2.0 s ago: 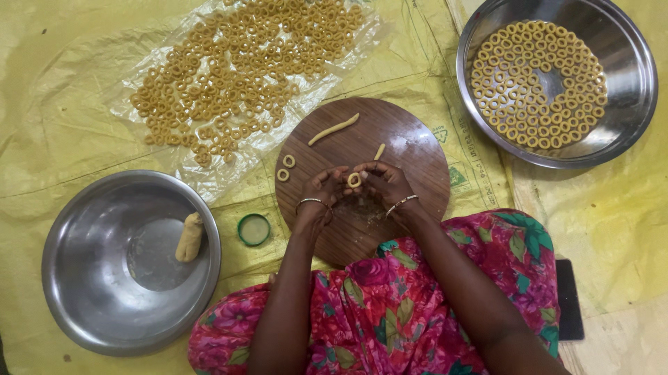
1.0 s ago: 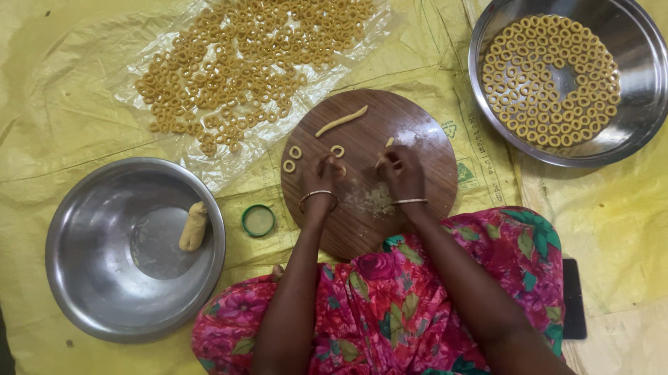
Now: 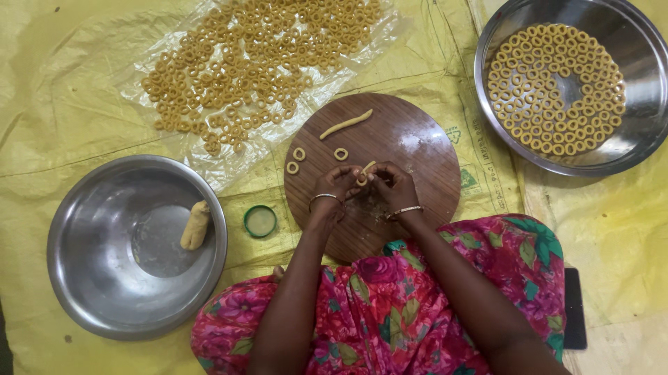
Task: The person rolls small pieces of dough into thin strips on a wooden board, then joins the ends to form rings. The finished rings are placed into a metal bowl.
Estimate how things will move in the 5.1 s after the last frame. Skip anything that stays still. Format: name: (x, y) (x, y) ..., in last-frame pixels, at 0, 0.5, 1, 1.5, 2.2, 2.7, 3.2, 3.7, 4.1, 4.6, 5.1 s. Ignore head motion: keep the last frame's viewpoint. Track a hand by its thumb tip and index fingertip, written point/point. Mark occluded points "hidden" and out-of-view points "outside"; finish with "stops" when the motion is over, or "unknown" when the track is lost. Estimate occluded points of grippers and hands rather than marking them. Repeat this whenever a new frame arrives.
small dough ring: hidden hidden hidden (358, 177) (361, 174) (365, 178) (360, 179) (358, 174) (359, 173) (351, 173) (345, 173)
small dough ring: (361, 178) (363, 178) (346, 170) hidden hidden hidden hidden hidden hidden hidden hidden
short thin dough strip: (369, 167) hidden hidden hidden hidden hidden hidden hidden hidden hidden (395, 164)
left hand: (358, 170)/(360, 169) (363, 176)/(360, 172) (344, 162)/(342, 159) (355, 167)/(355, 164) (360, 169)/(361, 168) (358, 168)/(362, 165) (359, 170)/(360, 169) (355, 171)/(354, 165) (356, 170)/(355, 161) (354, 170)/(351, 167) (329, 168)/(322, 163)
right hand: (370, 176)/(371, 171) (372, 177)/(367, 168) (395, 162)/(397, 152) (366, 174)/(365, 167) (375, 169)/(370, 163) (377, 168)/(375, 163) (372, 170)/(368, 167) (371, 172)/(366, 163) (374, 170)/(369, 164) (378, 169)/(371, 159) (404, 160)/(402, 155)

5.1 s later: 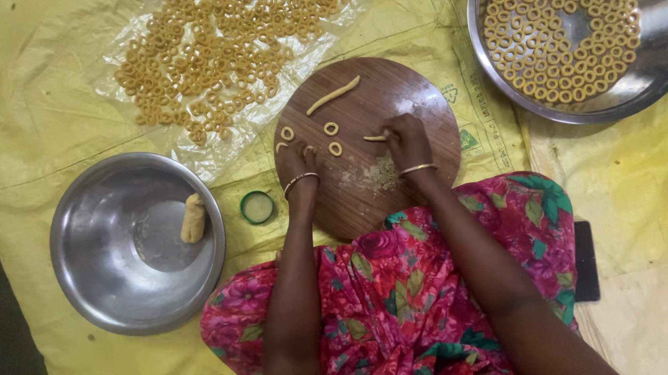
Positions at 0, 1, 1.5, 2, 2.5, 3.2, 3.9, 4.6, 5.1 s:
short thin dough strip: (378, 138) (367, 119) (372, 135) (359, 121) (357, 120) (362, 133) stops
left hand: (311, 149)/(304, 144) (298, 150)/(291, 140) (297, 150)/(294, 142) (299, 150)/(296, 142) (302, 151)/(298, 141) (306, 152)/(302, 143) stops
right hand: (387, 132)/(385, 127) (361, 139)/(377, 108) (391, 148)/(387, 131) (352, 128)/(362, 95) (351, 128)/(362, 95) (352, 162)/(351, 130) (347, 175)/(342, 144) (373, 155)/(375, 128) (372, 157)/(374, 127)

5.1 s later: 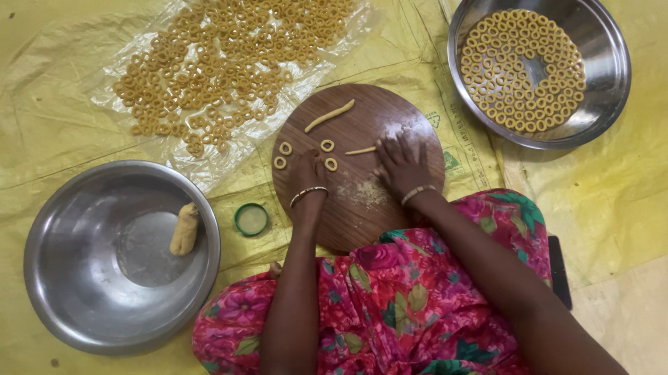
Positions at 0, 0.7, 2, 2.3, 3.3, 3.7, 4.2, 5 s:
short thin dough strip: (367, 150) (377, 144) (373, 142) (379, 152) (388, 149) (377, 145) (378, 146) (372, 146)
right hand: (376, 171)/(377, 142) (385, 158)/(393, 129) (369, 156)/(384, 123) (383, 177)/(392, 145) (407, 162)/(408, 144) (376, 167)/(386, 134) (370, 171)/(383, 138) (357, 175)/(368, 139)

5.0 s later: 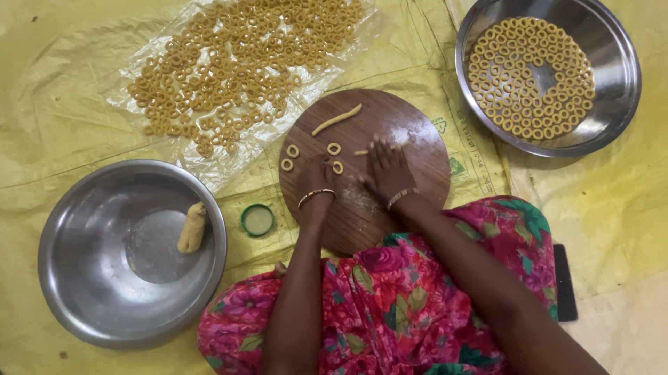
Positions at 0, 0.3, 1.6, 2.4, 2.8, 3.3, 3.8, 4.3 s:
short thin dough strip: (376, 150) (369, 148) (357, 148) (357, 159) (359, 165) (369, 162) (366, 165) hidden
left hand: (331, 164)/(328, 156) (331, 161)/(329, 154) (346, 179)/(351, 180) (349, 166)/(349, 162) (355, 163)/(353, 160) (354, 166)/(354, 164) (347, 165)/(342, 162) (336, 159)/(333, 153)
right hand: (361, 178)/(372, 143) (357, 170)/(368, 136) (367, 170)/(368, 162) (367, 165)/(365, 160) (366, 165)/(365, 159) (372, 161)/(368, 153) (368, 167)/(369, 161) (377, 165)/(374, 158)

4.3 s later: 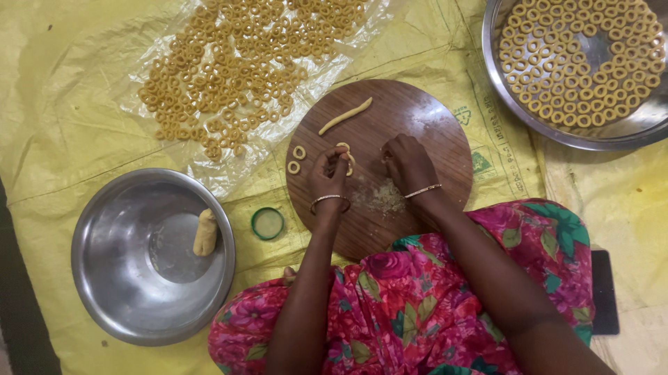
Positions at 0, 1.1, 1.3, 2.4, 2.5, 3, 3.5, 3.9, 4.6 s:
small dough ring: (342, 148) (342, 148) (342, 148) (342, 148) (342, 148) (342, 148) (342, 148) (342, 148) (315, 124)
left hand: (346, 155)/(343, 148) (360, 163)/(361, 157) (357, 163)/(357, 154) (354, 162)/(348, 153) (356, 163)/(352, 155) (301, 151)/(303, 148) (279, 152)/(280, 145) (276, 151)/(277, 143) (274, 149)/(276, 140)
right hand: (388, 161)/(385, 154) (374, 158)/(370, 153) (373, 158)/(369, 152) (375, 163)/(370, 155) (370, 166)/(367, 160) (343, 141)/(348, 133) (315, 129)/(315, 129) (352, 132)/(349, 128) (323, 112)/(326, 112)

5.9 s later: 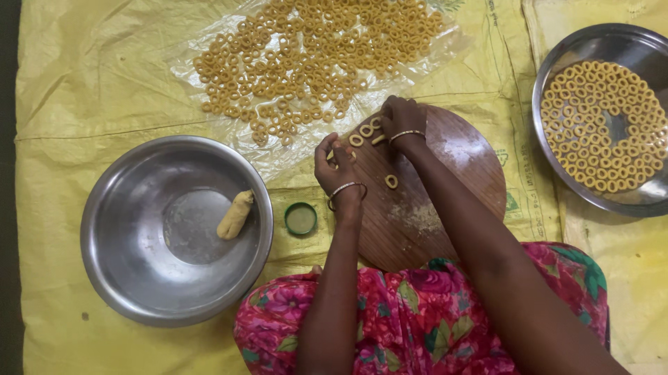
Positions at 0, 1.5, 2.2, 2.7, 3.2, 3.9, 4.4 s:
long thick dough strip: (384, 136) (384, 136) (384, 136) (384, 136) (410, 158) (414, 164) (413, 164)
right hand: (381, 120)/(386, 115) (426, 138)/(427, 131) (411, 117)/(409, 111) (417, 142)/(420, 140) (424, 157)/(427, 152) (399, 186)/(413, 159) (402, 183)/(408, 152)

